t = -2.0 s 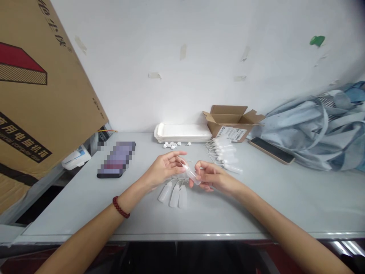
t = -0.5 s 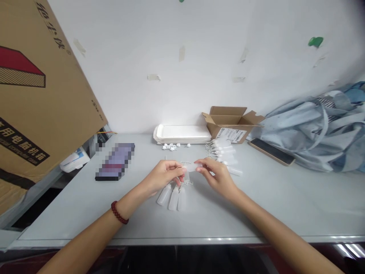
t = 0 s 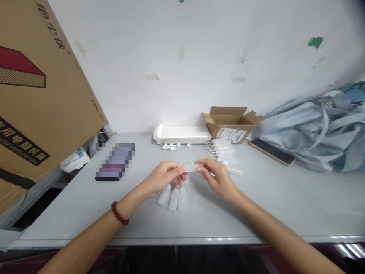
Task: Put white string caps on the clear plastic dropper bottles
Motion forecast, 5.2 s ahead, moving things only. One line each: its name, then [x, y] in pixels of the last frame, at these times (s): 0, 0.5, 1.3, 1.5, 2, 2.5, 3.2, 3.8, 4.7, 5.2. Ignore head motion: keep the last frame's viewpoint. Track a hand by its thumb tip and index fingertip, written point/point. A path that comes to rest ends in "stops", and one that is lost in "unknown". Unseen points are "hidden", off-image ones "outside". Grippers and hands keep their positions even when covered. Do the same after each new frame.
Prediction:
clear plastic dropper bottle: [192, 167] [194, 166] [194, 166] [194, 167] [204, 156] [229, 145] [226, 144] hidden hidden hidden
white string cap: [184, 167] [186, 167] [186, 167] [186, 167] [196, 155] [219, 143] [216, 143] hidden hidden hidden
clear plastic dropper bottle: hidden hidden hidden hidden [186, 174] [186, 174] [186, 174] [186, 174] [192, 167] [190, 168]
white string cap: hidden hidden hidden hidden hidden hidden [174, 147] [173, 152] [180, 160] [184, 160]
left hand: [187, 168]/[186, 179] [188, 167]/[189, 179] [187, 166]/[187, 181] [188, 169]/[187, 183] [179, 163]/[179, 159] [165, 151]/[172, 148] [172, 150]/[176, 150] [171, 154]/[177, 154] [182, 162]/[184, 159] [184, 160]/[185, 158]
right hand: [198, 167]/[195, 167] [200, 165]/[196, 165] [198, 168]/[193, 162] [199, 168]/[194, 165] [209, 155]/[204, 153] [233, 148]/[231, 145] [231, 149]/[231, 145] [194, 169]/[187, 167] [194, 172]/[188, 169] [193, 175]/[187, 174]

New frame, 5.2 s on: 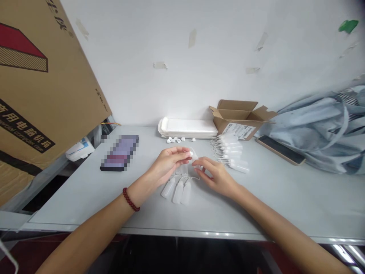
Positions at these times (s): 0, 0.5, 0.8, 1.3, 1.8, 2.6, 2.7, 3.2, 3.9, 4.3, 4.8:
clear plastic dropper bottle: [195, 162] [197, 162] [197, 160] [198, 161] [199, 160] [200, 160] [200, 160] [202, 161] [202, 163] [201, 165] [204, 163]
white string cap: [190, 154] [192, 155] [191, 155] [192, 158] [192, 156] [193, 158] [193, 158] [195, 159] stops
left hand: [190, 154]/[191, 152] [193, 155]/[193, 154] [192, 155]/[191, 153] [195, 158]/[197, 160] [197, 156]/[196, 161] [195, 156]/[196, 157] [195, 156]/[196, 160] [199, 162]/[198, 160] [199, 160]/[196, 166] [199, 158]/[195, 171] [199, 162]/[199, 166]
right hand: [199, 170]/[192, 168] [203, 171]/[194, 169] [205, 170]/[196, 169] [208, 167]/[197, 169] [209, 167]/[200, 170] [208, 164]/[201, 168] [208, 164]/[201, 168] [208, 164]/[203, 166] [208, 163]/[204, 166] [206, 164]/[203, 164] [207, 161]/[210, 157]

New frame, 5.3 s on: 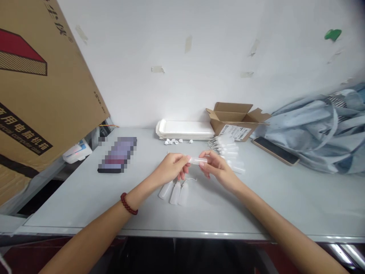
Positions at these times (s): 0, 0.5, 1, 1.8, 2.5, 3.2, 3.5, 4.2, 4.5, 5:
clear plastic dropper bottle: [199, 161] [201, 161] [198, 162] [201, 163] [201, 161] [230, 143] [230, 143] hidden hidden hidden
white string cap: [190, 161] [192, 160] [191, 162] [193, 165] [193, 161] [220, 142] [220, 142] hidden hidden hidden
clear plastic dropper bottle: [184, 194] [184, 194] [184, 194] [184, 194] [184, 194] [184, 194] [184, 194] [184, 194] [184, 194] [194, 196]
white string cap: hidden hidden hidden hidden hidden hidden hidden [165, 145] [173, 148] [182, 154]
left hand: [193, 157]/[190, 168] [196, 162]/[195, 166] [194, 161]/[191, 171] [197, 160]/[191, 175] [195, 163]/[195, 165] [166, 150]/[173, 145] [166, 150]/[171, 148] [168, 149]/[168, 146] [178, 150]/[175, 148] [185, 156]/[183, 153]
right hand: [202, 163]/[202, 160] [205, 158]/[205, 161] [203, 159]/[202, 162] [201, 164]/[198, 163] [202, 161]/[200, 162] [233, 146]/[230, 143] [235, 147]/[232, 143] [229, 145]/[227, 142] [196, 190]/[189, 188] [197, 198]/[191, 201]

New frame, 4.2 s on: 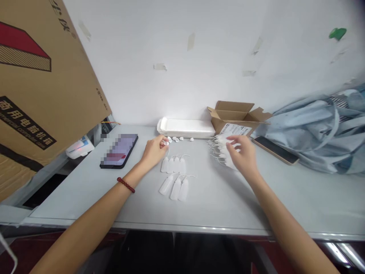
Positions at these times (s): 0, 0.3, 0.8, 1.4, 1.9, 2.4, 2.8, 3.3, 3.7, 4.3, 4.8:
clear plastic dropper bottle: [184, 190] [184, 190] [193, 192] [196, 163] [197, 165] [199, 164] [197, 164] [199, 161] [200, 160] [203, 159] [205, 160]
white string cap: [166, 142] [174, 146] [183, 151] [189, 152] [194, 153] [194, 152] [191, 153] [191, 154] [192, 159] [196, 160] [196, 160]
left hand: [168, 146]/[169, 143] [179, 148]/[176, 145] [185, 154]/[183, 151] [192, 153]/[188, 151] [194, 154]/[192, 153] [193, 152]/[195, 152] [194, 153]/[195, 155] [193, 154]/[193, 151] [196, 157]/[194, 166] [200, 159]/[197, 171] [199, 158]/[197, 170]
right hand: [229, 143]/[227, 140] [196, 186]/[189, 184] [196, 194]/[190, 197] [200, 172]/[196, 173] [198, 170]/[199, 172] [204, 166]/[206, 165] [203, 166]/[208, 165] [202, 160]/[202, 159] [204, 160]/[202, 157] [208, 154]/[202, 158] [203, 161]/[199, 160]

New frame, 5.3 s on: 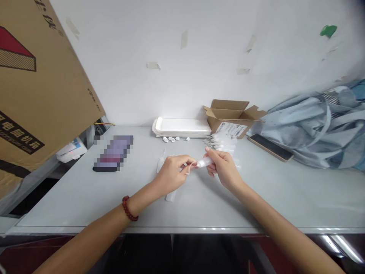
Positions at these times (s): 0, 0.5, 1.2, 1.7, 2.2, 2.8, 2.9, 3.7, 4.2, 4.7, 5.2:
clear plastic dropper bottle: [208, 161] [202, 158] [201, 158] [230, 140] [227, 143] hidden hidden hidden hidden hidden hidden
white string cap: [200, 164] [193, 161] [192, 159] [221, 140] [217, 142] hidden hidden hidden hidden hidden hidden
clear plastic dropper bottle: hidden hidden hidden [179, 166] [179, 166] [179, 166] [179, 166] [187, 162] [189, 160] stops
white string cap: hidden hidden hidden hidden hidden [163, 144] [162, 143] [177, 151] [184, 154] [183, 157] [184, 159]
left hand: [193, 166]/[198, 169] [194, 159]/[192, 169] [191, 161]/[190, 164] [162, 144]/[170, 142] [162, 145]/[170, 144] [163, 146]/[167, 143] [163, 145]/[166, 142] [180, 154]/[180, 149] [186, 153]/[188, 155] [185, 159]/[185, 161] [189, 156]/[186, 165]
right hand: [207, 147]/[207, 163] [201, 158]/[198, 155] [202, 153]/[201, 161] [234, 141]/[232, 137] [230, 148]/[228, 144] [225, 143]/[224, 140] [212, 150]/[210, 145] [187, 171]/[183, 167] [193, 170]/[187, 171] [195, 167]/[189, 169] [194, 162]/[195, 163]

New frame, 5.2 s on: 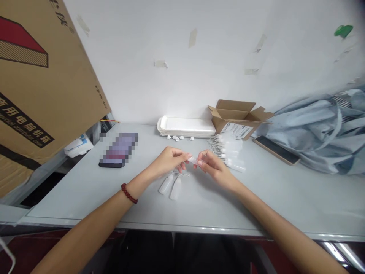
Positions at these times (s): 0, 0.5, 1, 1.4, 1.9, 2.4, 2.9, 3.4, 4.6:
clear plastic dropper bottle: [195, 161] [197, 161] [198, 161] [197, 163] [200, 160] [199, 157] [201, 157] [200, 157] [206, 153]
white string cap: [189, 158] [190, 157] [191, 158] [191, 160] [192, 159] [191, 157] [193, 157] [192, 157] [198, 152]
left hand: [193, 155]/[190, 164] [194, 160]/[196, 158] [195, 160]/[194, 160] [196, 160]/[190, 170] [196, 162]/[197, 162] [195, 154]/[189, 167] [192, 160]/[193, 161] [194, 160]/[193, 162] [176, 146]/[178, 152]
right hand: [199, 162]/[199, 162] [200, 161]/[200, 162] [201, 159]/[202, 160] [201, 158]/[201, 161] [204, 155]/[204, 160] [204, 158]/[200, 155] [206, 156]/[202, 158] [206, 154]/[201, 158] [212, 148]/[209, 152]

